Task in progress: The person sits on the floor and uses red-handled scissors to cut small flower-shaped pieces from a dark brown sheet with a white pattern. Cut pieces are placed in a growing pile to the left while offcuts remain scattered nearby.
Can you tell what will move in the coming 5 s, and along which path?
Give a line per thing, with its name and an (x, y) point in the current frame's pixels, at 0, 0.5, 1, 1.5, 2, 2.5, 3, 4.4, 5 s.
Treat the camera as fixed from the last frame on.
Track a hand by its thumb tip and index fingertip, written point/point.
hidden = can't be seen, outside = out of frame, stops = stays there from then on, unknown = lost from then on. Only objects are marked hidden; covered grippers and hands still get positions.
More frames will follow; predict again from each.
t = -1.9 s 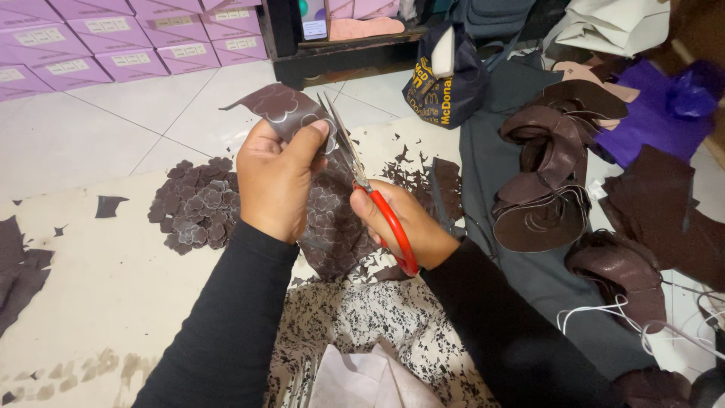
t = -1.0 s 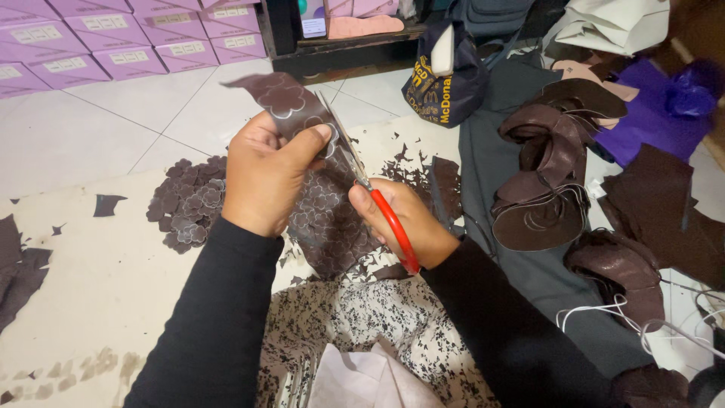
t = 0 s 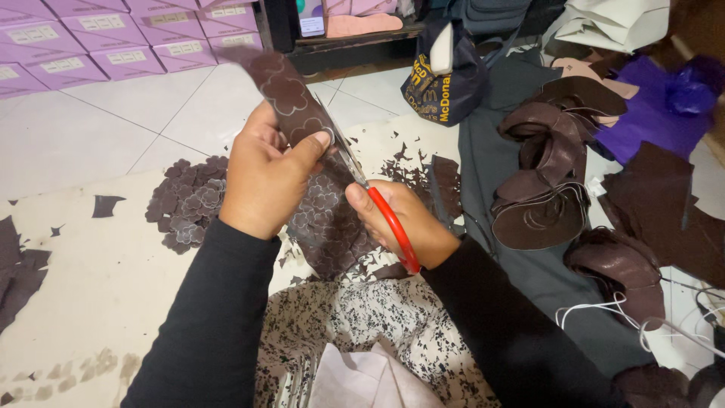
brown strip with white flower outlines: (288, 96) (284, 82) (313, 98) (316, 97) (312, 99) (322, 102) (319, 112) (318, 96) (329, 104)
left hand: (323, 137)/(314, 110) (315, 135)/(277, 63) (318, 122)/(326, 116) (320, 121)/(329, 123) (316, 120)/(324, 119) (322, 125)/(334, 123) (316, 125)/(324, 133) (325, 126)/(326, 132) (329, 134)/(328, 138)

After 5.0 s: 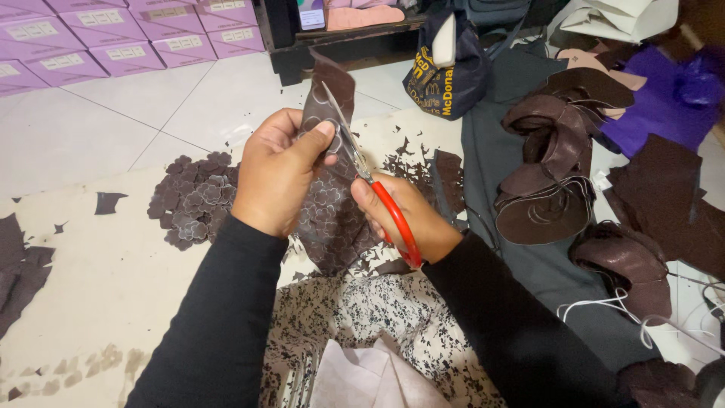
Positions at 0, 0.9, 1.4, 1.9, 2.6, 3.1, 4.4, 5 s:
brown strip with white flower outlines: (328, 95) (342, 89) (349, 100) (334, 112) (347, 113) (341, 120) (362, 133) (373, 130)
left hand: (329, 126)/(328, 130) (323, 117)/(330, 122) (325, 119)/(330, 125) (316, 117)/(321, 118) (318, 111)/(326, 121) (312, 115)/(318, 120) (317, 119)/(328, 128) (330, 118)/(339, 124)
right hand: (358, 183)/(366, 211) (356, 178)/(367, 209) (358, 179)/(369, 211) (352, 184)/(369, 215) (355, 182)/(369, 212) (350, 187)/(374, 216) (355, 190)/(356, 216) (368, 197)/(354, 216)

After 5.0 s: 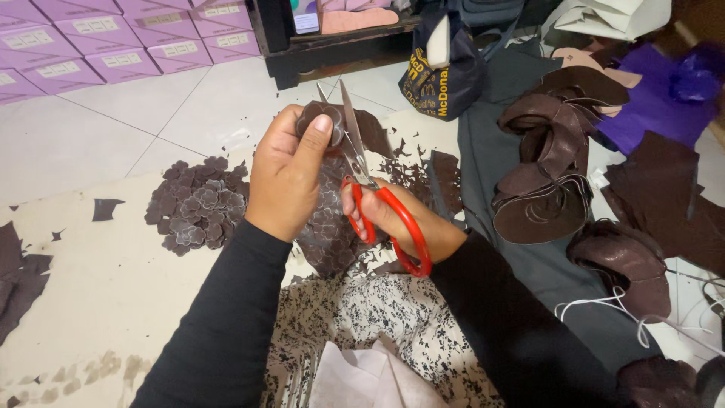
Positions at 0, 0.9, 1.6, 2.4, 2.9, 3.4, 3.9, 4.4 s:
brown strip with white flower outlines: (368, 131) (374, 127) (353, 134) (371, 121) (361, 123) (349, 132) (364, 148) (354, 146)
left hand: (324, 121)/(333, 127) (325, 118)/(332, 128) (319, 122)/(329, 131) (328, 130)/(328, 143) (315, 129)/(317, 138) (300, 136)/(297, 145) (321, 128)/(338, 122) (306, 126)/(318, 138)
right hand: (363, 199)/(350, 218) (362, 189)/(366, 218) (361, 192)/(371, 217) (359, 187)/(359, 213) (354, 187)/(361, 221) (348, 201)/(359, 228) (352, 192)/(351, 219) (353, 194)/(358, 222)

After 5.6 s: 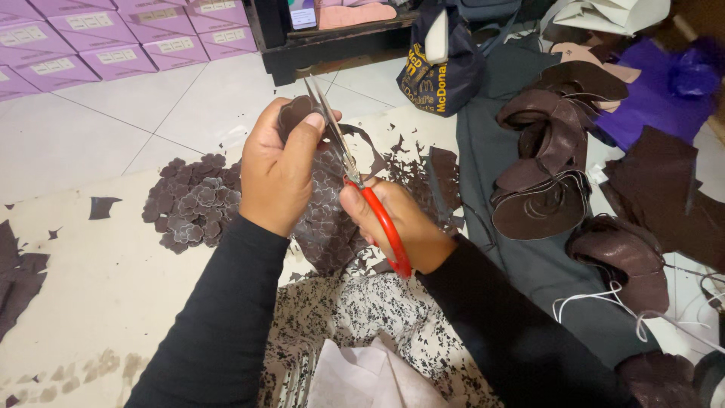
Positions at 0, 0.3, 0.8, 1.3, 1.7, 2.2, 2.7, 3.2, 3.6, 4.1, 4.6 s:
red-handled scissors: (359, 185) (360, 185) (352, 193) (354, 193) (354, 193) (423, 146) (427, 130) (404, 131) (399, 120) (419, 117) (392, 127)
brown strip with white flower outlines: (369, 153) (383, 154) (363, 153) (373, 152) (373, 151) (379, 136) (347, 180) (343, 184) (342, 178) (368, 154) (325, 149)
small brown flower cutout: (297, 117) (300, 115) (281, 119) (285, 122) (285, 122) (287, 123) (246, 160) (153, 170) hidden hidden hidden
left hand: (313, 119)/(323, 119) (315, 116)/(325, 117) (295, 128)/(309, 123) (300, 132)/(319, 122) (296, 132)/(314, 121) (287, 125)/(306, 121) (262, 165)/(257, 164) (167, 140)/(136, 146) (317, 170)/(271, 117) (376, 181)/(360, 103) (339, 130)/(338, 93)
right hand: (347, 190)/(363, 216) (346, 188)/(350, 211) (343, 199)/(356, 225) (341, 196)/(358, 229) (342, 195)/(356, 226) (360, 174)/(392, 165) (381, 153)/(400, 150) (369, 160)/(386, 155) (367, 150)/(381, 148) (376, 141)/(385, 138) (356, 152)/(371, 149)

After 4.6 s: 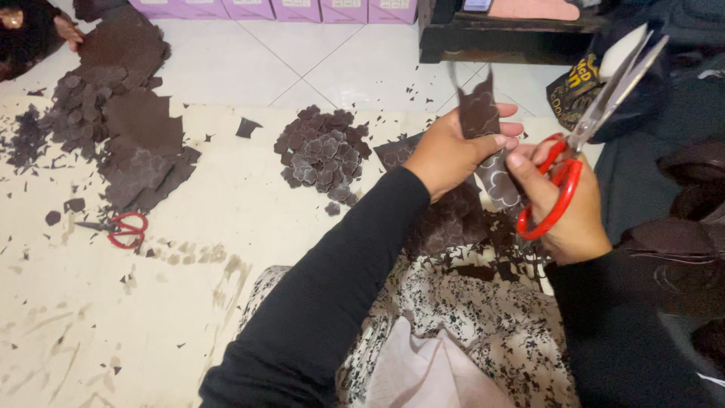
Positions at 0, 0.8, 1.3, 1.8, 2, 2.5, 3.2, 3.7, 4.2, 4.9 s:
red-handled scissors: (572, 147) (543, 144) (583, 150) (589, 155) (582, 154) (589, 149) (587, 145) (509, 177) stops
brown strip with white flower outlines: (488, 147) (469, 149) (495, 124) (474, 131) (469, 130) (463, 124) (493, 168) (467, 148) (469, 154) (470, 155)
left hand: (514, 134)/(526, 98) (461, 114)/(474, 101) (465, 104)/(471, 72) (457, 125)/(454, 148) (454, 127)/(449, 142) (491, 148)/(494, 151) (500, 175)/(491, 148) (482, 113)/(484, 116) (490, 109)/(486, 121) (494, 108)/(489, 119)
right hand: (519, 160)/(537, 162) (489, 169)/(511, 166) (520, 168)/(541, 164) (521, 167)/(541, 168) (518, 171)/(538, 172) (520, 160)/(545, 164) (523, 166)/(544, 166) (477, 193)/(484, 199) (489, 187)/(487, 200) (501, 178)/(489, 203)

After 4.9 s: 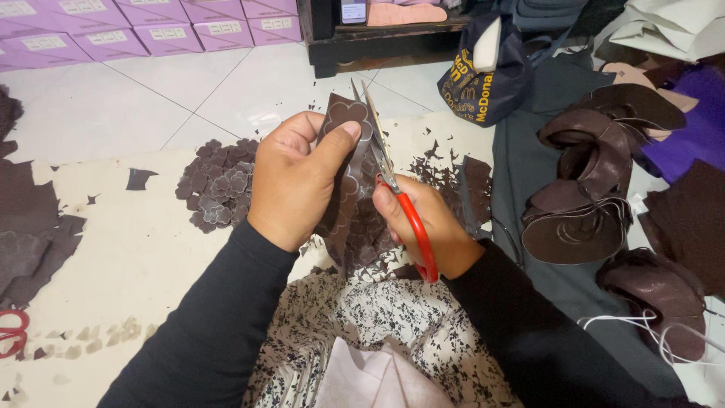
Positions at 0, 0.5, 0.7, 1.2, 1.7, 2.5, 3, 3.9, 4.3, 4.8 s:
red-handled scissors: (393, 187) (395, 192) (395, 194) (396, 203) (398, 198) (401, 193) (404, 181) (447, 152) (392, 186) (388, 189)
brown strip with white flower outlines: (343, 176) (332, 180) (321, 180) (311, 191) (335, 196) (345, 201) (338, 210) (355, 140) (304, 114) (296, 112)
left hand: (352, 127)/(352, 138) (342, 133)/(341, 144) (340, 132)/(340, 142) (334, 141)/(336, 149) (351, 146)/(355, 151) (352, 144)/(353, 148) (359, 164)/(361, 169) (382, 159)/(399, 162) (352, 145)/(358, 139) (351, 140)/(355, 135)
right hand: (379, 190)/(381, 212) (378, 199)/(390, 223) (379, 203)/(389, 226) (378, 208)/(384, 228) (382, 206)/(391, 224) (385, 198)/(396, 226) (387, 192)/(391, 212) (408, 176)/(403, 169) (368, 205)/(378, 212) (368, 200)/(378, 215)

